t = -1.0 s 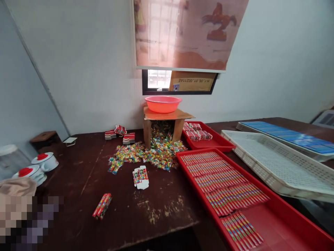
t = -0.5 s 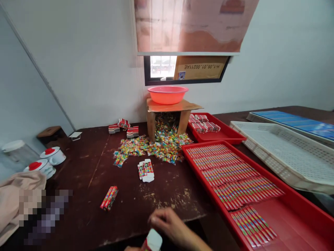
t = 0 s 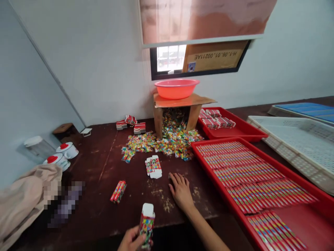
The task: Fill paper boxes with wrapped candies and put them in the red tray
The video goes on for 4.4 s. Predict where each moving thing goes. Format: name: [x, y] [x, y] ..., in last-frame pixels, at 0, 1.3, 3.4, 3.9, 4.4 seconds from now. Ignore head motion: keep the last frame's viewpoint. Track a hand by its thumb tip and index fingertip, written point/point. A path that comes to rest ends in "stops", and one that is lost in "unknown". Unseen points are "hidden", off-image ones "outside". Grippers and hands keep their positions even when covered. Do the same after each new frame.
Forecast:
colorful paper candy box: [147, 227] [163, 234] hidden hidden outside
left hand: [147, 230]/[150, 232] [158, 215]/[172, 232] unknown
right hand: [173, 184]/[171, 175] [173, 218]/[169, 212] unknown

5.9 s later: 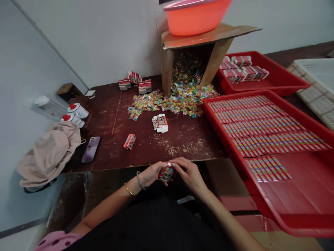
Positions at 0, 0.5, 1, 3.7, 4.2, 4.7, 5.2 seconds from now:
colorful paper candy box: [166, 173] [158, 163] [128, 140] hidden [128, 141] stops
colorful paper candy box: hidden hidden hidden hidden [176, 198] [172, 205] [168, 205]
left hand: [169, 166]/[176, 170] [165, 167]/[167, 160] [129, 148]/[124, 140] unknown
right hand: [173, 164]/[168, 163] [161, 163]/[158, 155] [136, 137]/[136, 133] unknown

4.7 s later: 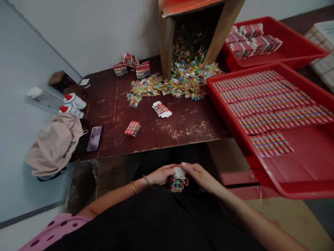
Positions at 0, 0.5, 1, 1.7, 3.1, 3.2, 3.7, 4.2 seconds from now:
colorful paper candy box: [178, 181] [174, 182] [169, 152] [164, 144] [169, 151] [168, 150] [163, 147] [153, 146]
left hand: [178, 172]/[184, 168] [177, 178]/[182, 172] [168, 158]/[171, 152] [164, 140]/[167, 142] [172, 142]/[176, 145] [171, 141]/[174, 145] [166, 144]/[169, 142] [155, 144]/[159, 142]
right hand: [180, 165]/[182, 180] [178, 179]/[170, 171] [171, 137]/[170, 138] [180, 148]/[177, 139] [174, 144]/[169, 143] [173, 141]/[167, 141] [169, 142]/[164, 138] [157, 139]/[152, 136]

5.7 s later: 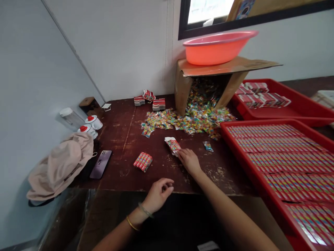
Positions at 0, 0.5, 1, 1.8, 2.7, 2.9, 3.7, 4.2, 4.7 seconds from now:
colorful paper candy box: [174, 146] [173, 188] [196, 174] [184, 206] [190, 247] outside [186, 217] [185, 200] [185, 204]
wrapped candy packet: [208, 146] [208, 146] [208, 146] [208, 146] [208, 146] [208, 146] [208, 146] [205, 148] [199, 193]
left hand: [174, 187]/[174, 182] [180, 197]/[179, 193] [178, 171]/[169, 157] [193, 208]/[185, 209] [190, 236]/[190, 218] [189, 232]/[201, 242] [184, 205]/[183, 193] [189, 205]/[189, 195] [186, 191]/[191, 198]
right hand: [178, 154]/[176, 155] [178, 187]/[174, 180] [197, 171]/[196, 170] [193, 198]/[195, 186] [193, 235]/[189, 229] [189, 231]/[188, 244] [191, 224]/[190, 202] [202, 156]/[203, 147] [202, 193]/[200, 190]

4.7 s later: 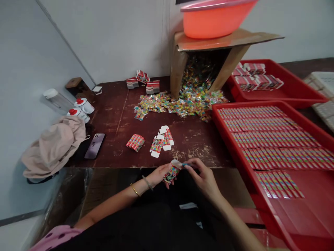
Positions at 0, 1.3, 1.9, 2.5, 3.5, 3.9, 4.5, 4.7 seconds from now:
colorful paper candy box: [171, 174] [165, 170] [152, 159] [133, 148] hidden hidden hidden hidden
bunch of filled candy boxes: [137, 143] [137, 143] [137, 143] [136, 148] [333, 187] [319, 185] hidden hidden
left hand: [172, 164]/[177, 170] [169, 172]/[174, 168] [154, 161]/[155, 152] [131, 147]/[139, 152] [154, 152]/[152, 149] [146, 156]/[147, 152] [151, 159]/[153, 155] [154, 160]/[156, 158]
right hand: [186, 164]/[185, 163] [171, 163]/[167, 163] [152, 153]/[150, 150] [133, 154]/[141, 138] [316, 172]/[310, 167] unknown

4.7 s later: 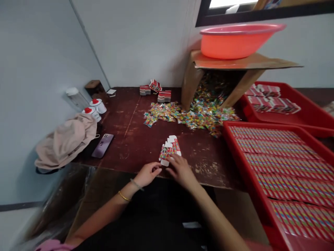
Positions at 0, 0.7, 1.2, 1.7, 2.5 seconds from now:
colorful paper candy box: [166, 154] [163, 183] [169, 184] [172, 202] [170, 220]
left hand: [162, 169]/[163, 167] [172, 190]/[171, 187] [179, 186]/[172, 186] [173, 192]/[173, 184] [172, 206]/[175, 201]
right hand: [170, 166]/[168, 158] [169, 181]/[167, 175] [174, 178]/[172, 177] [181, 195]/[185, 190] [177, 199]/[176, 215]

